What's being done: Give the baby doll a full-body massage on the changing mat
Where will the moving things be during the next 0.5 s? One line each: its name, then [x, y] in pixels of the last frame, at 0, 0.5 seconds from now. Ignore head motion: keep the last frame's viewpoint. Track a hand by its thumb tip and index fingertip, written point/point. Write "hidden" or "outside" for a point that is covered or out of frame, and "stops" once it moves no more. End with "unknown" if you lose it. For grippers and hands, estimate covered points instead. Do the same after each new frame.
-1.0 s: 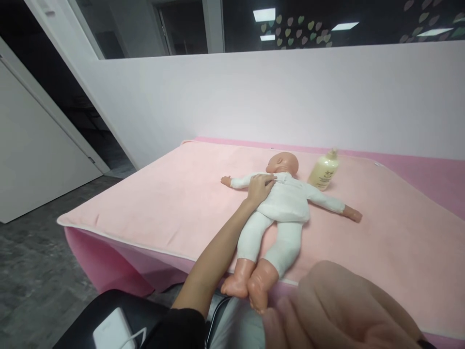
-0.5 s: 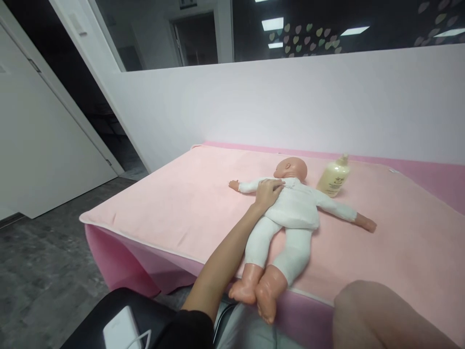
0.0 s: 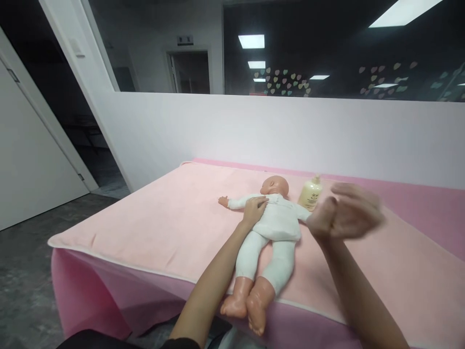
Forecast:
left hand: [266, 202]/[270, 199] [257, 202]/[266, 197]

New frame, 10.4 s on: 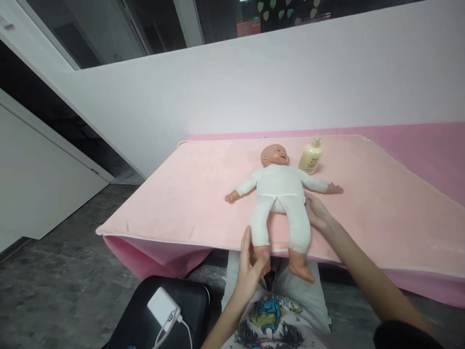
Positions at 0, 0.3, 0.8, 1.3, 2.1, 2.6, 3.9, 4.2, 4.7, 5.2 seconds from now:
baby doll in white bodysuit: [280, 187] [280, 190] [282, 186] [280, 176] [281, 166] [283, 184] [273, 186] stops
left hand: [266, 250]/[250, 227] [275, 257]/[266, 230] [279, 273]/[280, 241] [286, 255]/[280, 225] [275, 211]/[279, 189] [283, 150]/[281, 143] [259, 152]/[263, 150] [241, 130]/[243, 128] [261, 139]/[263, 138] [263, 141]/[267, 142]
right hand: [303, 194]/[294, 197] [306, 254]/[309, 239] [294, 263]/[294, 238] [297, 239]/[293, 217] [316, 189]/[313, 181] [291, 142]/[289, 139] [281, 147]/[277, 147] [283, 147]/[278, 148] [280, 148]/[278, 143] [279, 144]/[276, 143]

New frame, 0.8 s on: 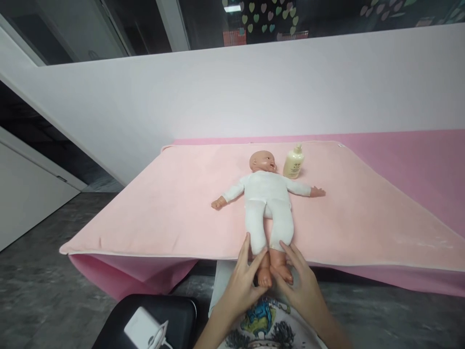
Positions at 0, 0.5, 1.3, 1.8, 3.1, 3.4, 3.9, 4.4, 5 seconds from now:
baby doll in white bodysuit: [267, 192] [265, 182] [265, 173] [268, 189] [260, 191] stops
left hand: [265, 281]/[266, 248] [272, 261]/[266, 231] [259, 218]/[263, 196] [268, 156]/[266, 149] [245, 158]/[249, 156] [226, 138]/[228, 134] [247, 145]/[249, 144] [249, 147]/[253, 148] [253, 152]/[253, 147]
right hand: [279, 269]/[279, 243] [282, 244]/[278, 222] [298, 195]/[294, 187] [275, 148]/[273, 146] [266, 153]/[262, 153] [268, 153]/[263, 154] [266, 154]/[263, 149] [264, 151]/[262, 149] [258, 152]/[259, 149]

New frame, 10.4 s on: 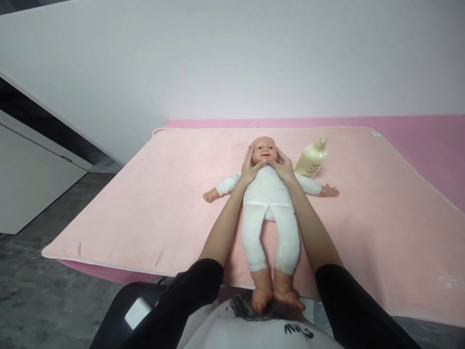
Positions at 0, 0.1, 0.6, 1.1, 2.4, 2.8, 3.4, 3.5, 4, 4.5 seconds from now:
left hand: [266, 161]/[253, 145] [265, 160]/[254, 145] [260, 155]/[255, 144] [257, 154]/[254, 145] [257, 153]/[256, 145] [251, 152]/[255, 145] [266, 160]/[256, 144] [266, 159]/[255, 144] [262, 155]/[257, 143] [256, 153]/[256, 145]
right hand: [267, 158]/[274, 145] [269, 157]/[274, 146] [276, 150]/[275, 146] [265, 158]/[275, 146] [278, 151]/[275, 146] [271, 153]/[275, 146] [268, 158]/[276, 145] [270, 156]/[276, 146] [273, 153]/[275, 144] [279, 153]/[275, 147]

